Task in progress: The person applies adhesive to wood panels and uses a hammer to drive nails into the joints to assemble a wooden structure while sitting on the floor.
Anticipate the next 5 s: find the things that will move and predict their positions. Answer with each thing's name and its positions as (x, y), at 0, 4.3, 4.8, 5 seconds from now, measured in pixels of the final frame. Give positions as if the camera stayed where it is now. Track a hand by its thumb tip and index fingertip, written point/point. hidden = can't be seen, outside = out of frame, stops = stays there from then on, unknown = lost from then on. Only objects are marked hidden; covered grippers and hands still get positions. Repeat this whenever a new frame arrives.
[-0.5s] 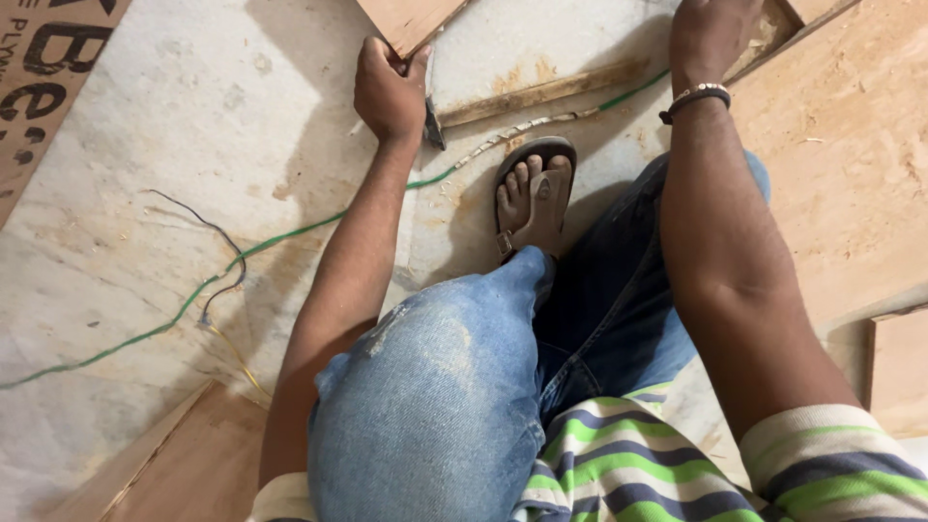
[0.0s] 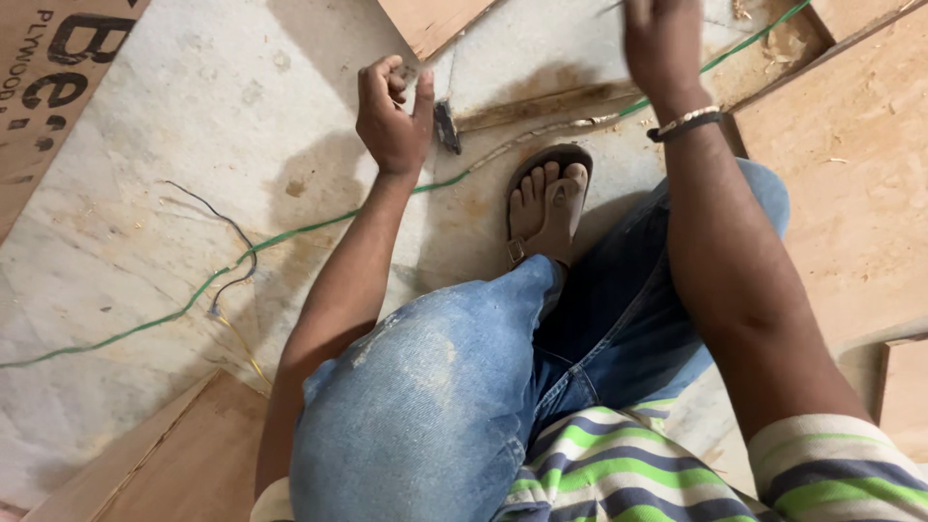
wooden-handled hammer: (529, 110) (562, 69) (477, 78) (499, 29)
right hand: outside/(636, 0) (505, 164)/(501, 158) (510, 148)/(510, 143) (532, 142)/(534, 128)

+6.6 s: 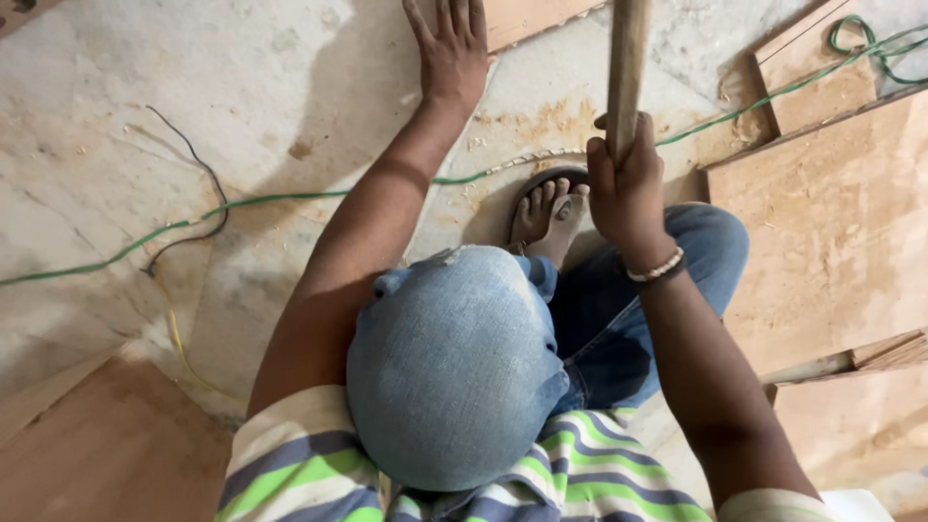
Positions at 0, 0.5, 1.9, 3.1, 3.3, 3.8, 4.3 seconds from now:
wooden-handled hammer: (626, 58) (651, 56) (760, 104) (813, 110) (818, 82) (787, 82) (805, 216)
long narrow plywood panel: (522, 17) (522, 17) outside (442, 21) stops
left hand: (485, 52)/outside (477, 62)/outside (486, 54)/(447, 10) (447, 1)/outside (554, 50)/outside (534, 73)/outside (524, 72)/outside
right hand: (591, 149)/(600, 141) (605, 139)/(606, 133) (667, 124)/(657, 131) (721, 112)/(696, 114) (734, 76)/(715, 73) (736, 54)/(723, 58) (778, 157)/(762, 179)

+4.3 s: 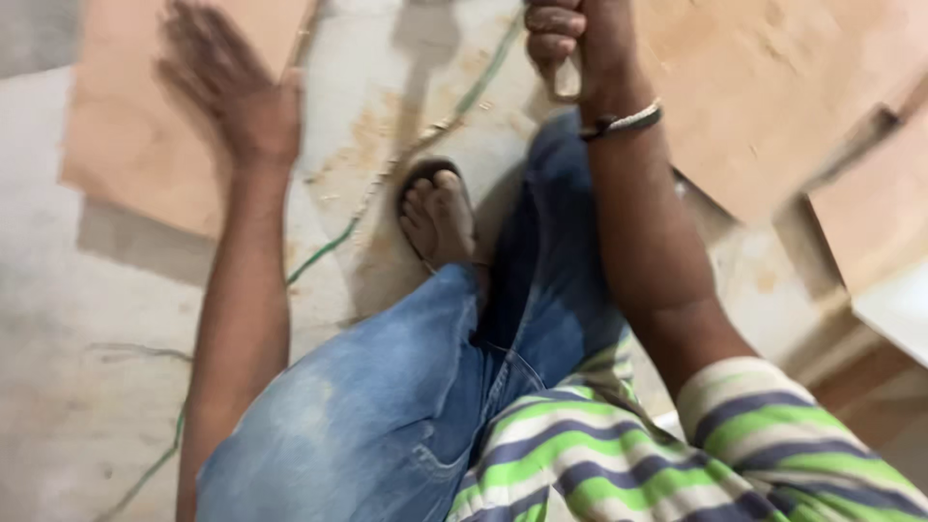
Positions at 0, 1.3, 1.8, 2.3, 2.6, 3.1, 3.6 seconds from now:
wooden-handled hammer: (566, 65) hidden outside stops
small metal nails: hidden hidden hidden (342, 50) (347, 64) (341, 79) hidden
left hand: (306, 80)/(208, 24) (312, 88)/(226, 37) (306, 95)/(234, 37) (321, 61)/(324, 59) (356, 76)/(336, 62) (320, 71)/(336, 81) (335, 86)/(338, 83)

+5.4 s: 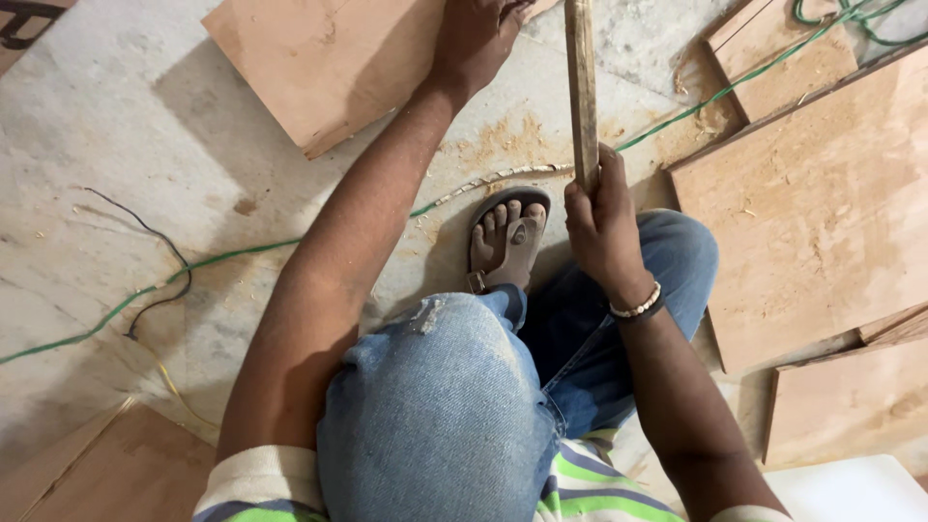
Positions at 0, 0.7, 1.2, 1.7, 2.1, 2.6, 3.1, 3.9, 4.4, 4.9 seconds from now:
wooden-handled hammer: (581, 80) (575, 85) (576, 85) (599, 91) (636, 107) (631, 93) (641, 81) (605, 86) (646, 79) (688, 81)
left hand: (526, 13)/outside (517, 16)/outside (491, 52)/outside unknown
right hand: (574, 186)/(591, 145) (569, 190)/(572, 153) (563, 175)/(568, 148) (588, 162)/(581, 154) (578, 172)/(579, 171) (592, 164)/(583, 168) (586, 176)/(580, 168) (575, 176)/(572, 166) (615, 177)/(611, 162) (615, 171)/(610, 159)

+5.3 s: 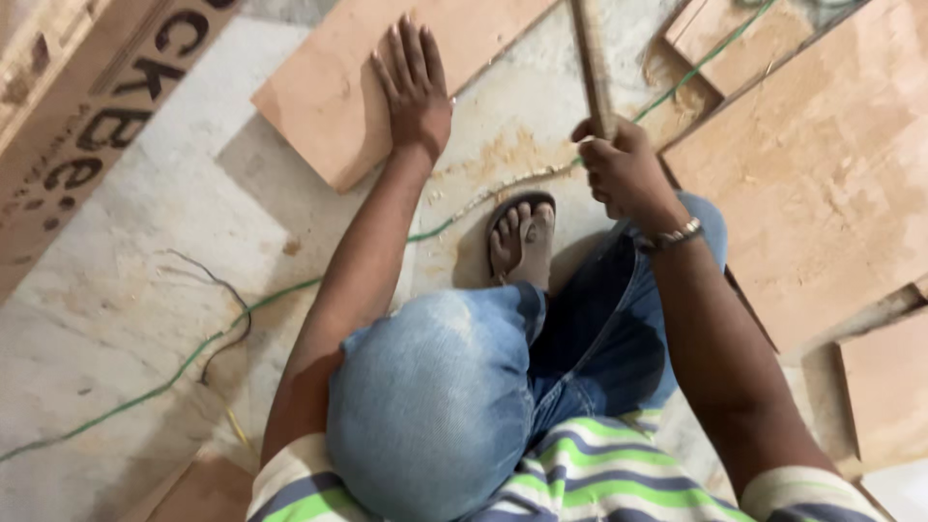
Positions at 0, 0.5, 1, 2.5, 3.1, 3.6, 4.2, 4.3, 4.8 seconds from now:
wooden-handled hammer: (592, 65) (867, 150) (845, 173) (845, 173) (833, 174) (768, 85) (761, 33) (782, 20) (805, 2)
long narrow plywood panel: (392, 70) (392, 70) (442, 36) (393, 76) (379, 83) stops
left hand: (449, 87)/(420, 31) (474, 85)/(435, 36) outside (405, 52)/(365, 8) (459, 95)/(408, 24) (460, 93)/(413, 26) (567, 73)/outside (584, 67)/outside (590, 67)/outside
right hand: (585, 141)/(579, 137) (810, 199)/(821, 197) (640, 40)/(635, 31) (746, 125)/(796, 113) (786, 184)/(793, 188) (758, 84)/(741, 71) (744, 31)/(731, 19) (754, 31)/(744, 11) (754, 22)/(739, 31)

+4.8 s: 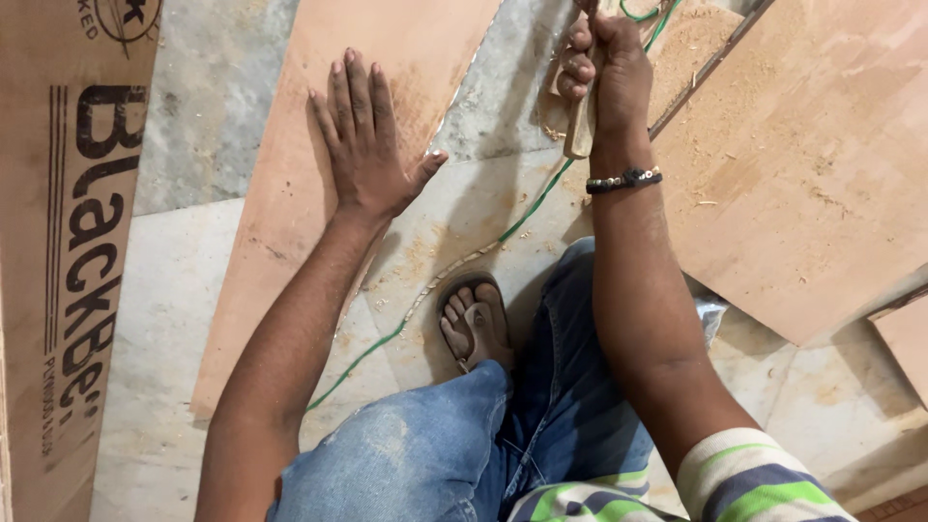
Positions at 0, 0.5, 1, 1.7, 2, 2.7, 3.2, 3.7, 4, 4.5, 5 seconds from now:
wooden-handled hammer: (596, 43) (598, 39) (599, 48) (818, 219) stops
left hand: (449, 150)/(372, 71) (447, 158)/(374, 73) (444, 159)/(373, 74) (358, 158)/(344, 142) (353, 161)/(359, 159) (491, 214)/(511, 219) (483, 240)/(488, 234) (414, 236)/(425, 237) (395, 216)/(410, 215) (418, 232)/(426, 244) (410, 231)/(416, 233)
right hand: (610, 16)/(597, 32) (615, 4)/outside (615, 5)/(597, 6) (756, 163)/(781, 171) (682, 248)/(685, 241) (642, 267)/(636, 254) (653, 204)/(644, 196) (420, 233)/(431, 234) (477, 156)/(454, 141) (420, 225)/(421, 225) (423, 226)/(429, 229)

